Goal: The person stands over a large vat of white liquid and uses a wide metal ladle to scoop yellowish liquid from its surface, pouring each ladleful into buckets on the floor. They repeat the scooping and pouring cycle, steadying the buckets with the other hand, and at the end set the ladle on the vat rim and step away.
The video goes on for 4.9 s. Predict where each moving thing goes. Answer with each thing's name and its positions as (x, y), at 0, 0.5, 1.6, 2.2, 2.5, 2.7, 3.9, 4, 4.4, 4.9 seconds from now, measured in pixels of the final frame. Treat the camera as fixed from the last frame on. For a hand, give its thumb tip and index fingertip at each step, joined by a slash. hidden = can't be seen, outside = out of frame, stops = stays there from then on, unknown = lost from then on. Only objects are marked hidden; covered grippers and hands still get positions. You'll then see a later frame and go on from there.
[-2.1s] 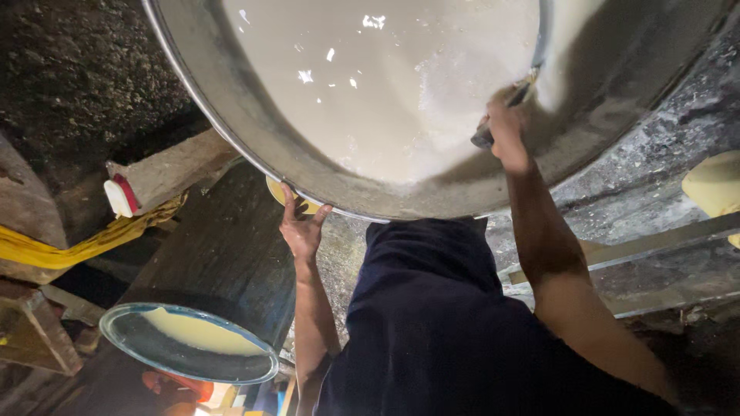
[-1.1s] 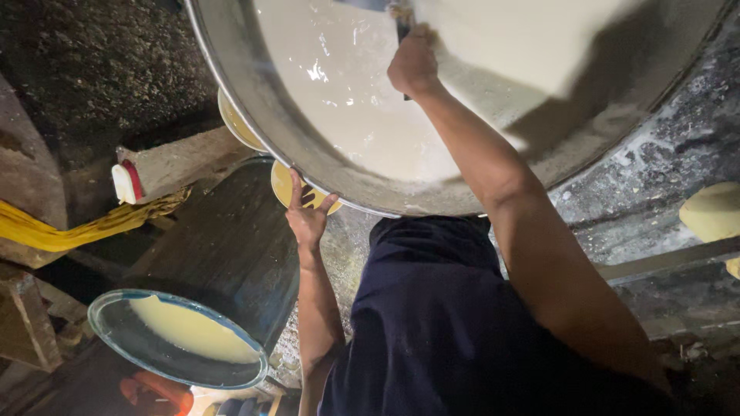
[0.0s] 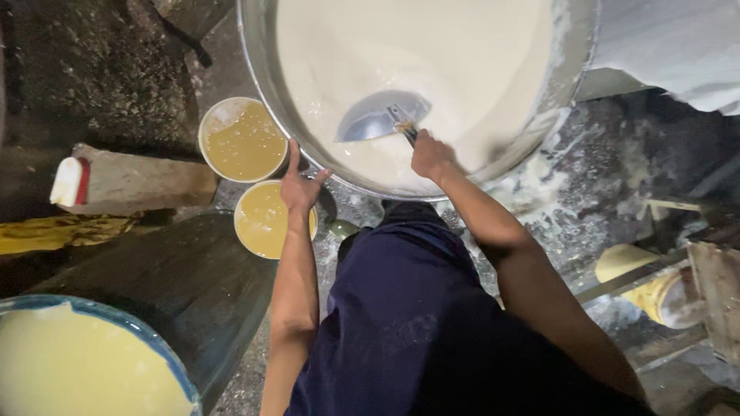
wide metal ladle with dark handle: (384, 117) (446, 138) (652, 153) outside outside outside (136, 370) (133, 374) (95, 332) (265, 83)
left hand: (330, 174)/(289, 138) (335, 169)/(295, 133) (334, 169)/(294, 138) (293, 229)/(263, 229) (279, 322)/(276, 340) (257, 368)/(265, 372) outside outside outside (277, 378)/(279, 389)
right hand: (420, 151)/(424, 138) (482, 170)/(488, 160) outside (411, 96)/(409, 97) (264, 129)/(258, 126) (164, 204)/(164, 199) (191, 351)/(191, 342) (190, 354)/(189, 345) (189, 333)/(194, 324) (356, 139)/(365, 139)

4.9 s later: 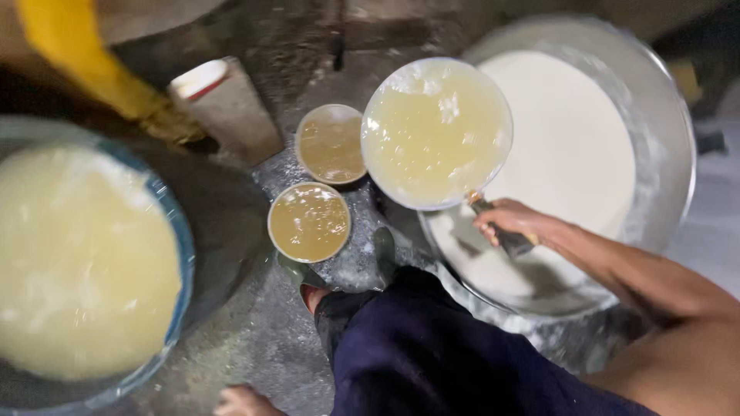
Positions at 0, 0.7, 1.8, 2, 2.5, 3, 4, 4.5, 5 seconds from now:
wide metal ladle with dark handle: (438, 138) (522, 151) (670, 230) outside (418, 60) (93, 109) (114, 263) (323, 159) (506, 141)
left hand: (230, 374)/(222, 386) (310, 278)/(296, 277) (336, 282)/(324, 277) (323, 287)/(304, 285) (170, 367)/(166, 379) (169, 360)/(168, 375) (171, 371)/(173, 384) (129, 403)/(144, 393) (262, 312)/(260, 319)
right hand: (474, 222)/(483, 227) (493, 209)/(495, 213) (595, 267)/(603, 268) (635, 250)/(647, 252) (396, 171)/(402, 166) (180, 179)/(183, 166) (208, 301)/(215, 294) (382, 242)/(391, 245) (501, 211)/(505, 216)

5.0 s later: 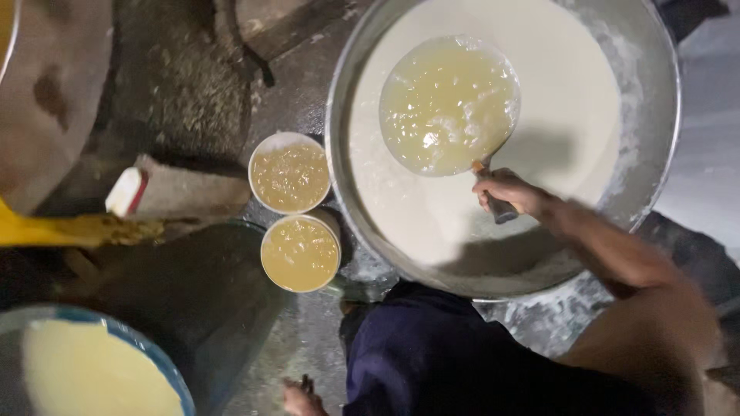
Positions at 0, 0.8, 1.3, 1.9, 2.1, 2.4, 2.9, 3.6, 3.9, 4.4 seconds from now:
wide metal ladle with dark handle: (451, 109) (474, 114) (597, 119) (566, 2) (300, 55) outside (137, 311) (132, 377) (138, 326) (348, 156)
left hand: (285, 364)/(288, 366) (318, 309)/(303, 306) (324, 305)/(311, 301) (267, 342)/(277, 332) (228, 403)/(241, 386) outside outside outside outside outside
right hand: (474, 189)/(480, 193) (466, 173)/(469, 177) (548, 189)/(554, 185) (522, 106)/(532, 89) (338, 158)/(342, 149) (152, 284)/(148, 272) (204, 314)/(204, 310) (196, 388)/(199, 381) (219, 365)/(223, 359) (411, 231)/(415, 235)

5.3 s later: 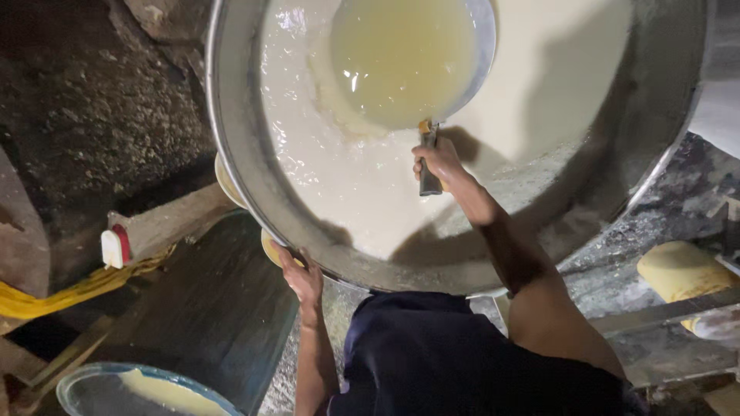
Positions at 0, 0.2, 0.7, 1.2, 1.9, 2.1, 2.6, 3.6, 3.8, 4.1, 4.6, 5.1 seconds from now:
wide metal ladle with dark handle: (414, 55) (419, 58) (538, 37) (724, 151) (412, 132) (422, 142) (433, 174) (584, 204) (595, 172) (646, 131) (612, 125) (589, 147)
left hand: (303, 248)/(270, 239) (301, 247)/(269, 239) (301, 230)/(272, 219) (328, 280)/(319, 280) (335, 299)/(330, 296) (342, 303)/(337, 300) (342, 302)/(336, 300) (321, 275)/(325, 279) (318, 272)/(322, 278) (315, 272)/(322, 278) (320, 280)/(323, 278) (313, 260)/(299, 244)
right hand: (413, 151)/(420, 150) (417, 146)/(422, 147) (495, 119)/(500, 122) (648, 184)/(727, 167) (410, 145)/(411, 113) (428, 159)/(426, 128) (491, 227)/(492, 205) (643, 270)/(656, 241) (677, 246)/(698, 226) (642, 147)/(688, 130) (583, 135)/(629, 128) (542, 175)/(558, 176)

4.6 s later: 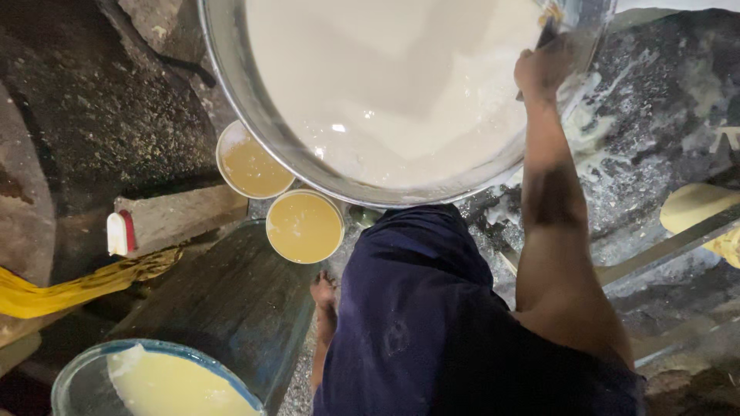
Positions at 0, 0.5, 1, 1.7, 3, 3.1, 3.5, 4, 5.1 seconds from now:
wide metal ladle with dark handle: (550, 16) (540, 51) (514, 59) (434, 29) (346, 107) (355, 111) (405, 115) (470, 128) (680, 113)
left hand: (322, 256)/(326, 257) (311, 225)/(296, 215) (330, 202)/(311, 183) (338, 201)/(310, 179) (327, 197)/(309, 175) (327, 196)/(310, 174) (327, 189)/(312, 170) (328, 182)/(317, 162) (330, 181)/(318, 162)
right hand: (529, 35)/(565, 14) (507, 90)/(523, 90) (484, 110)/(492, 110) (434, 84)/(458, 76) (384, 126)/(385, 119) (396, 132)/(395, 124) (450, 149)/(449, 135) (520, 151)/(521, 141) outside

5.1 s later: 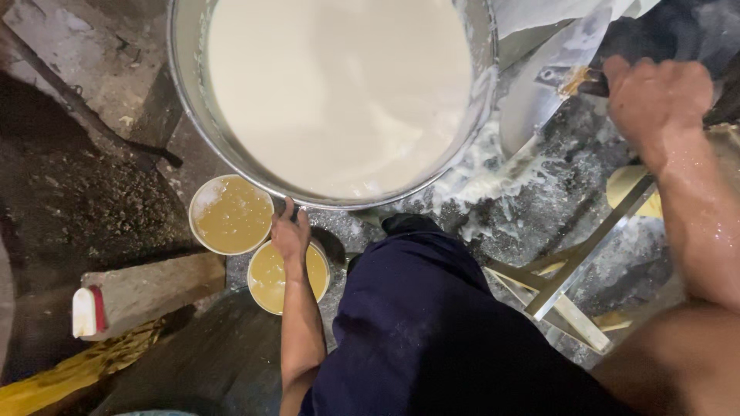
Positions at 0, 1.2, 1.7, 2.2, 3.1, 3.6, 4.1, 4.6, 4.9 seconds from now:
wide metal ladle with dark handle: (553, 81) (462, 89) (426, 87) (359, 72) (285, 117) (322, 147) (375, 154) (437, 140) (461, 124)
left hand: (303, 212)/(289, 198) (307, 218)/(284, 203) (306, 222)/(284, 207) (305, 223)/(284, 210) (305, 216)/(283, 202) (334, 296)/(334, 295) (320, 275)/(324, 283) (327, 284)/(329, 290) (330, 290)/(333, 299)
right hand: (629, 80)/(627, 83) (434, 126)/(440, 127) (409, 133)/(413, 135) (373, 119)/(384, 115) (322, 137)/(320, 119) (366, 162)/(364, 149) (423, 166)/(423, 155) (492, 148)/(492, 136) (536, 129)/(532, 116)

